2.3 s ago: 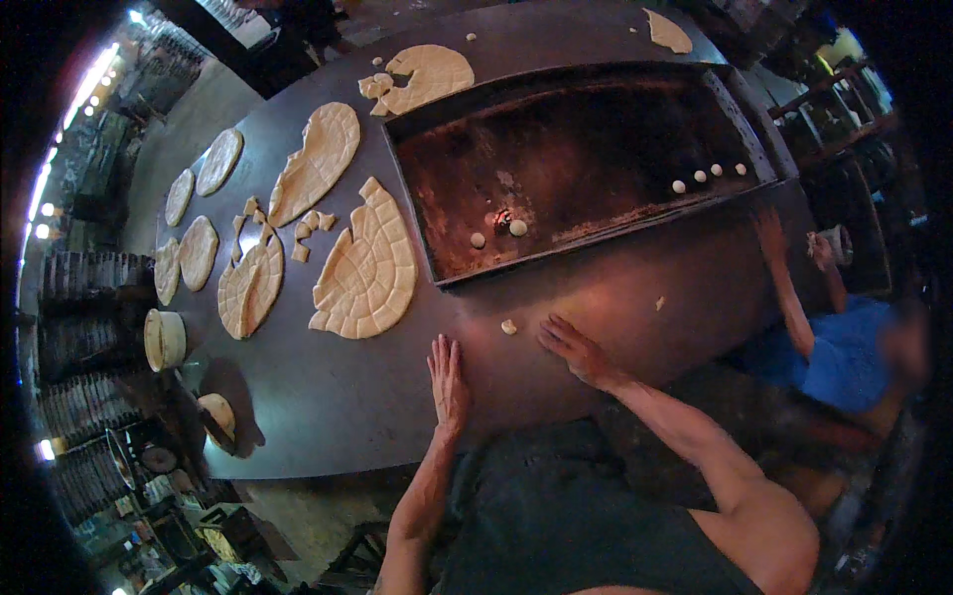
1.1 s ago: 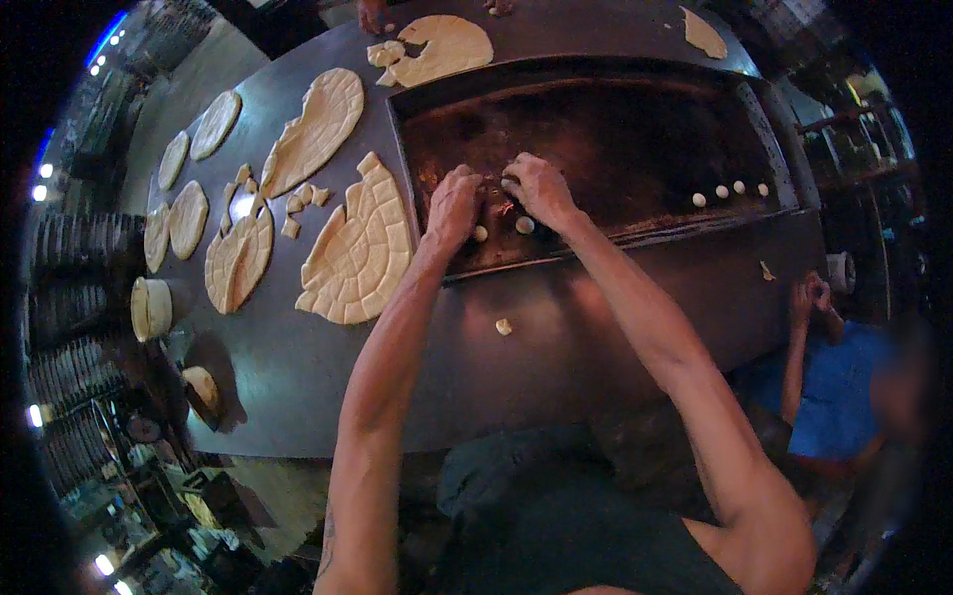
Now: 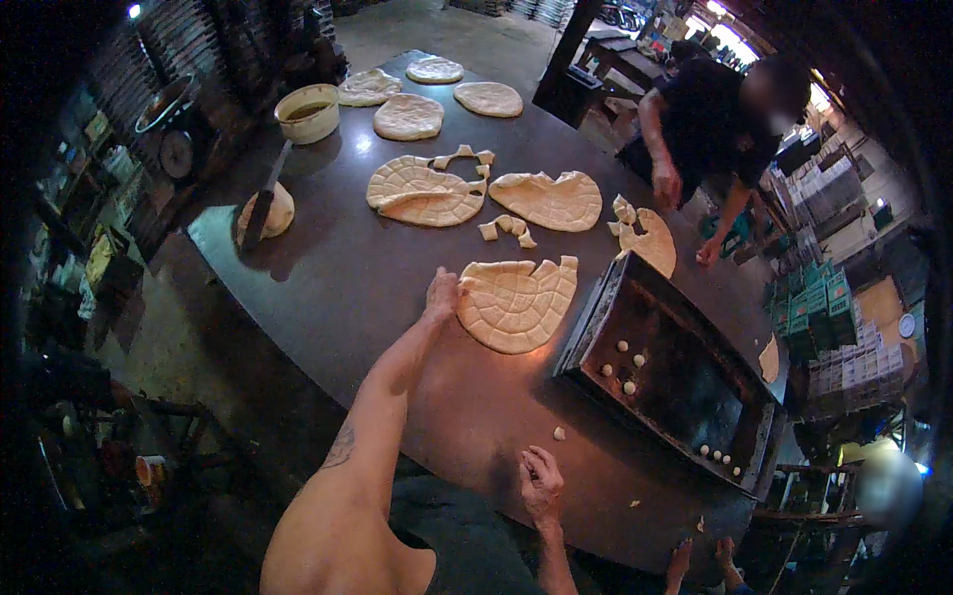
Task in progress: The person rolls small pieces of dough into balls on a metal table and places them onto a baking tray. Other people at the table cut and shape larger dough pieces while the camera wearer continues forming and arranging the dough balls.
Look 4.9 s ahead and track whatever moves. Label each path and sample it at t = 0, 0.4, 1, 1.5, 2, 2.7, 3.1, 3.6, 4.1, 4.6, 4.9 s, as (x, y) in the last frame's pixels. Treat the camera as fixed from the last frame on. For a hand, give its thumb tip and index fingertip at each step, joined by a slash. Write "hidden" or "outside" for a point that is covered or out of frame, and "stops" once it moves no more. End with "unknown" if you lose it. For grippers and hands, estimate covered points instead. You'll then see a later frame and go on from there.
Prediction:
small dough ball: (459, 289) (379, 266) (457, 407) (476, 437) hidden hidden hidden hidden hidden hidden hidden
left hand: (466, 289)/(456, 285) (377, 252)/(375, 261) (458, 397)/(461, 390) (476, 435)/(477, 438) (458, 444)/(452, 451) (449, 433)/(436, 440) (456, 432)/(454, 442) (405, 409)/(417, 381) (435, 400)/(450, 375) (437, 396)/(458, 371) (443, 389)/(463, 367)
right hand: (523, 467)/(525, 454) (515, 469)/(517, 458) (453, 417)/(461, 397) (476, 441)/(483, 425) (450, 453)/(455, 437) (438, 445)/(443, 437) (450, 439)/(453, 439) (492, 479)/(515, 464) (504, 455)/(528, 443) (536, 475)/(550, 458) (547, 480)/(563, 465)

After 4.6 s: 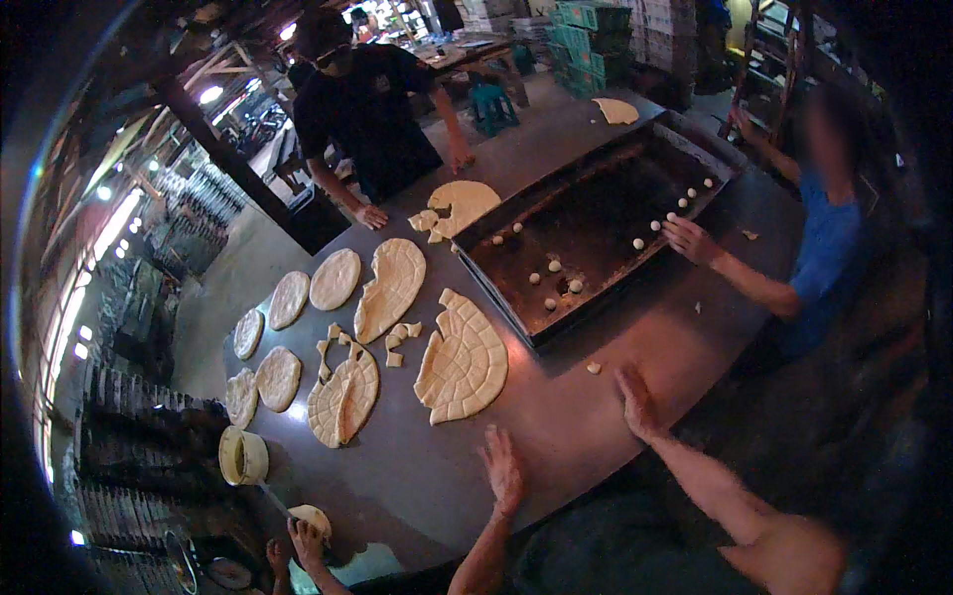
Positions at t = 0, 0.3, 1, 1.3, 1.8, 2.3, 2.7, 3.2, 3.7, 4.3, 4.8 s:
small dough ball: hidden hidden hidden hidden hidden (551, 454) (513, 281) (512, 262) stops
small dough ball: hidden hidden hidden hidden hidden hidden (552, 256) (534, 249) stops
small dough ball: hidden hidden hidden hidden hidden hidden hidden hidden hidden (438, 420) (409, 451)
left hand: (520, 461)/(505, 435) (515, 454)/(501, 430) (537, 446)/(533, 419) (545, 432)/(538, 409) (541, 424)/(526, 402) (554, 453)/(543, 448) (515, 284)/(506, 278) (499, 277)/(488, 261) (436, 418)/(424, 424) (446, 415)/(443, 421) (408, 444)/(408, 451)
right hand: (629, 399)/(619, 380) (640, 389)/(631, 369) (633, 380)/(621, 365) (641, 367)/(624, 356) (638, 368)/(622, 353) (685, 384)/(678, 374) (553, 260)/(551, 250) (565, 275)/(556, 260) (649, 386)/(639, 380) (650, 396)/(641, 390) (652, 400)/(643, 394)

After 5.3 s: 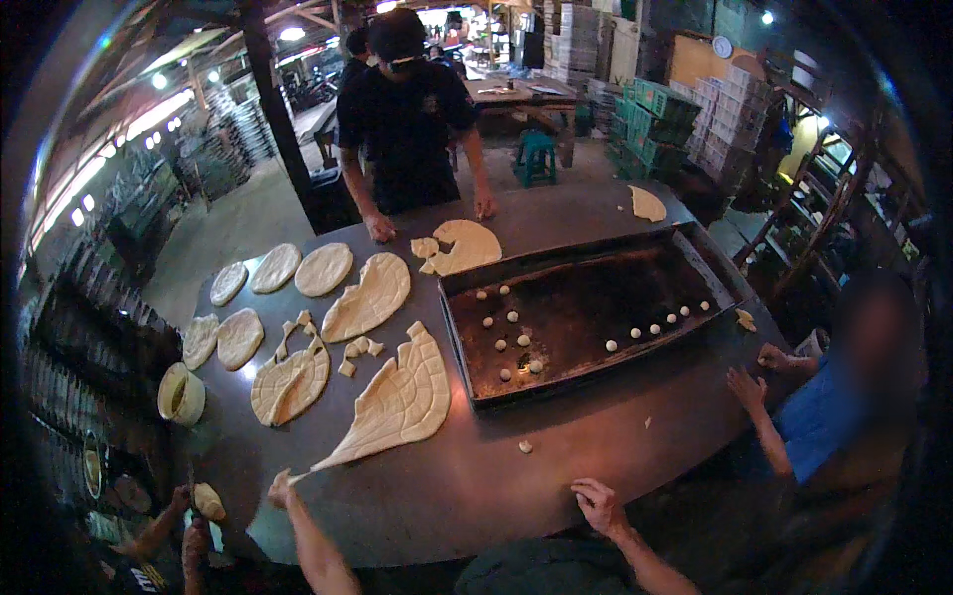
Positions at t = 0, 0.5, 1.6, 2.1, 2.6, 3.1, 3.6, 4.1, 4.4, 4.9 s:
small dough ball: (289, 480) (412, 511) (502, 480) (455, 303) (315, 145) (413, 221) (384, 314) (434, 326) (443, 352) (497, 454)
left hand: (283, 474)/(284, 477) (397, 509)/(402, 503) (509, 484)/(504, 484) (464, 319)/(457, 308) (317, 142)/(321, 90) (401, 210)/(413, 163) (388, 309)/(401, 287) (436, 327)/(427, 325) (451, 361)/(436, 369) (500, 452)/(491, 462)
right hand: (579, 496)/(574, 489) (506, 507)/(500, 489) (532, 482)/(522, 462) (605, 302)/(608, 267) (895, 228)/(883, 157) (820, 248)/(800, 185) (782, 320)/(756, 263) (635, 314)/(633, 279) (555, 361)/(563, 325) (516, 462)/(504, 432)

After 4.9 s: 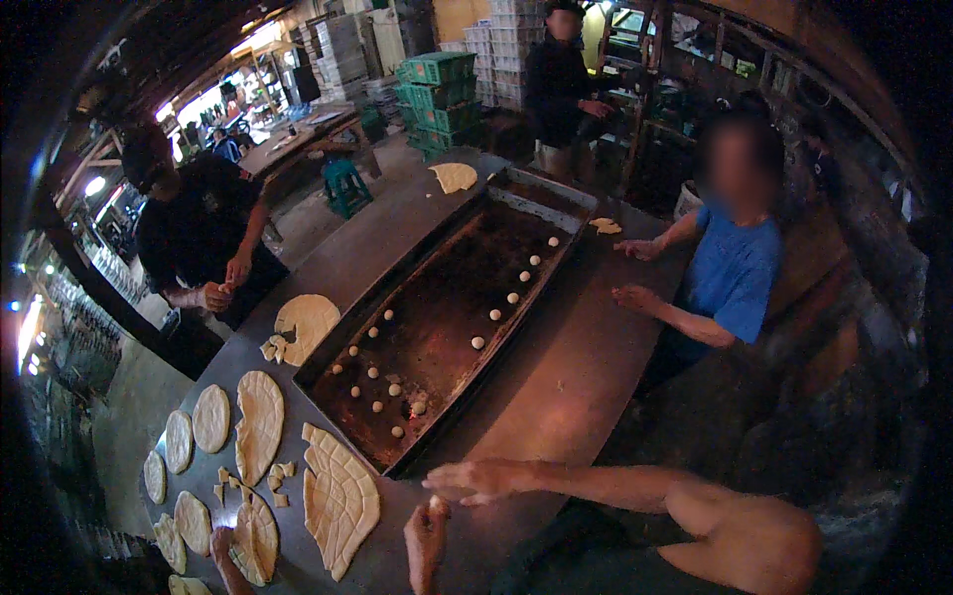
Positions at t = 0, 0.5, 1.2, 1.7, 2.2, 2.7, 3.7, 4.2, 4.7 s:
small dough ball: (438, 506) (469, 524) hidden hidden hidden hidden hidden hidden hidden
left hand: (437, 504)/(439, 514) (473, 521)/(481, 524) (487, 533)/(489, 542) (464, 533)/(473, 546) (445, 570)/(433, 564) (451, 552)/(426, 537) (443, 540)/(420, 526) (437, 538)/(411, 528) (444, 536)/(421, 519)
right hand: (458, 503)/(429, 485) (480, 530)/(458, 523) (496, 539)/(491, 532) (474, 545)/(479, 532) (509, 504)/(498, 487) (491, 503)/(474, 478) (512, 471)/(495, 452) (515, 464)/(504, 445) (518, 470)/(502, 456)

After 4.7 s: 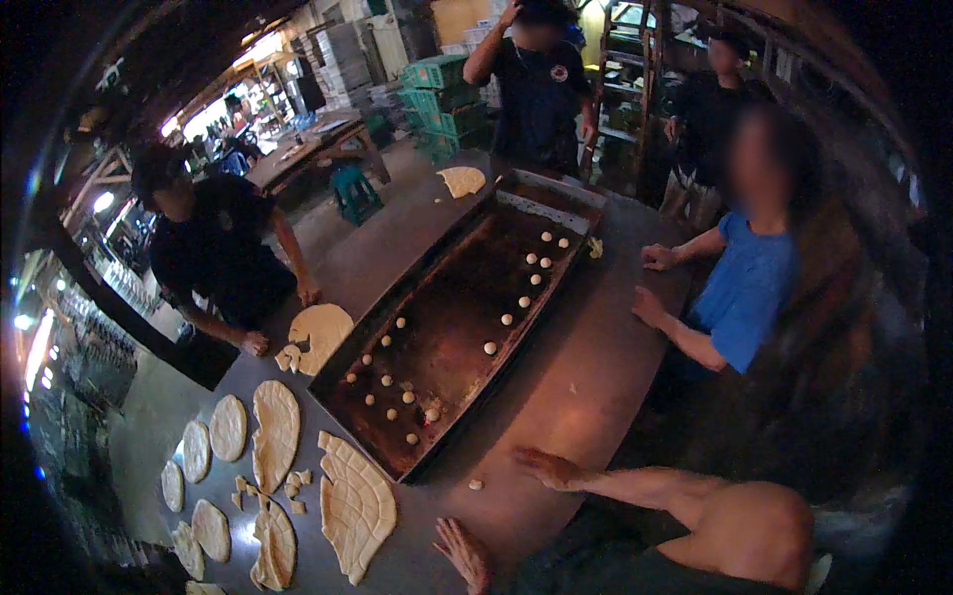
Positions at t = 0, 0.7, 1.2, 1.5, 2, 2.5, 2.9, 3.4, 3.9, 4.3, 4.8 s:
left hand: (461, 540)/(438, 524) (459, 531)/(434, 518) (454, 531)/(429, 517) (453, 530)/(426, 514) (462, 525)/(434, 508) (453, 520)/(427, 507) (457, 522)/(438, 506) (450, 524)/(429, 510) (458, 525)/(441, 507) stops
right hand: (534, 474)/(517, 460) (533, 475)/(517, 459) (537, 463)/(520, 450) (535, 461)/(521, 444) (534, 468)/(517, 455) (533, 462)/(522, 445) (533, 466)/(519, 452) (535, 456)/(520, 443) (533, 473)/(513, 463) (537, 461)/(522, 449) (532, 454)/(517, 438)

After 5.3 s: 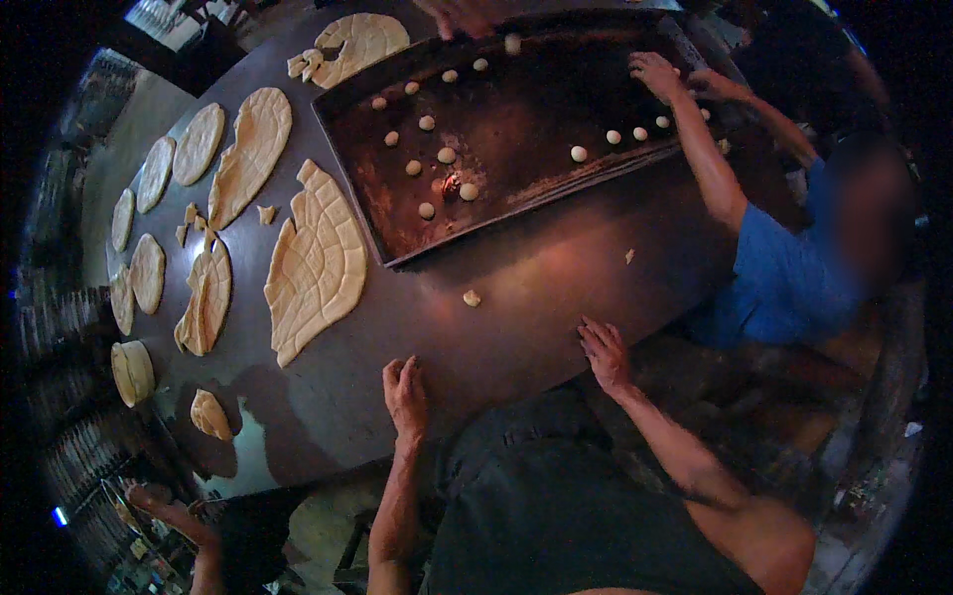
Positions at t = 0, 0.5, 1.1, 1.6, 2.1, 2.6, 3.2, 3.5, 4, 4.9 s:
small dough piece: hidden hidden hidden (289, 227) (289, 227) (298, 222) (387, 319) (429, 346) (475, 356) (478, 366)
left hand: (418, 369)/(410, 353) (480, 195)/(476, 174) (392, 261)/(378, 241) (296, 356)/(279, 353) (287, 269)/(272, 259) (294, 207)/(281, 198) (396, 311)/(398, 315) (431, 335)/(442, 334) (476, 349)/(483, 344) (486, 360)/(492, 360)
right hand: (579, 343)/(577, 326) (552, 183)/(553, 170) (546, 261)/(540, 247) (516, 314)/(513, 294) (522, 325)/(521, 303) (523, 325)/(520, 303) (470, 304)/(468, 281) (463, 321)/(460, 311) (476, 358)/(468, 341) (490, 371)/(471, 361)

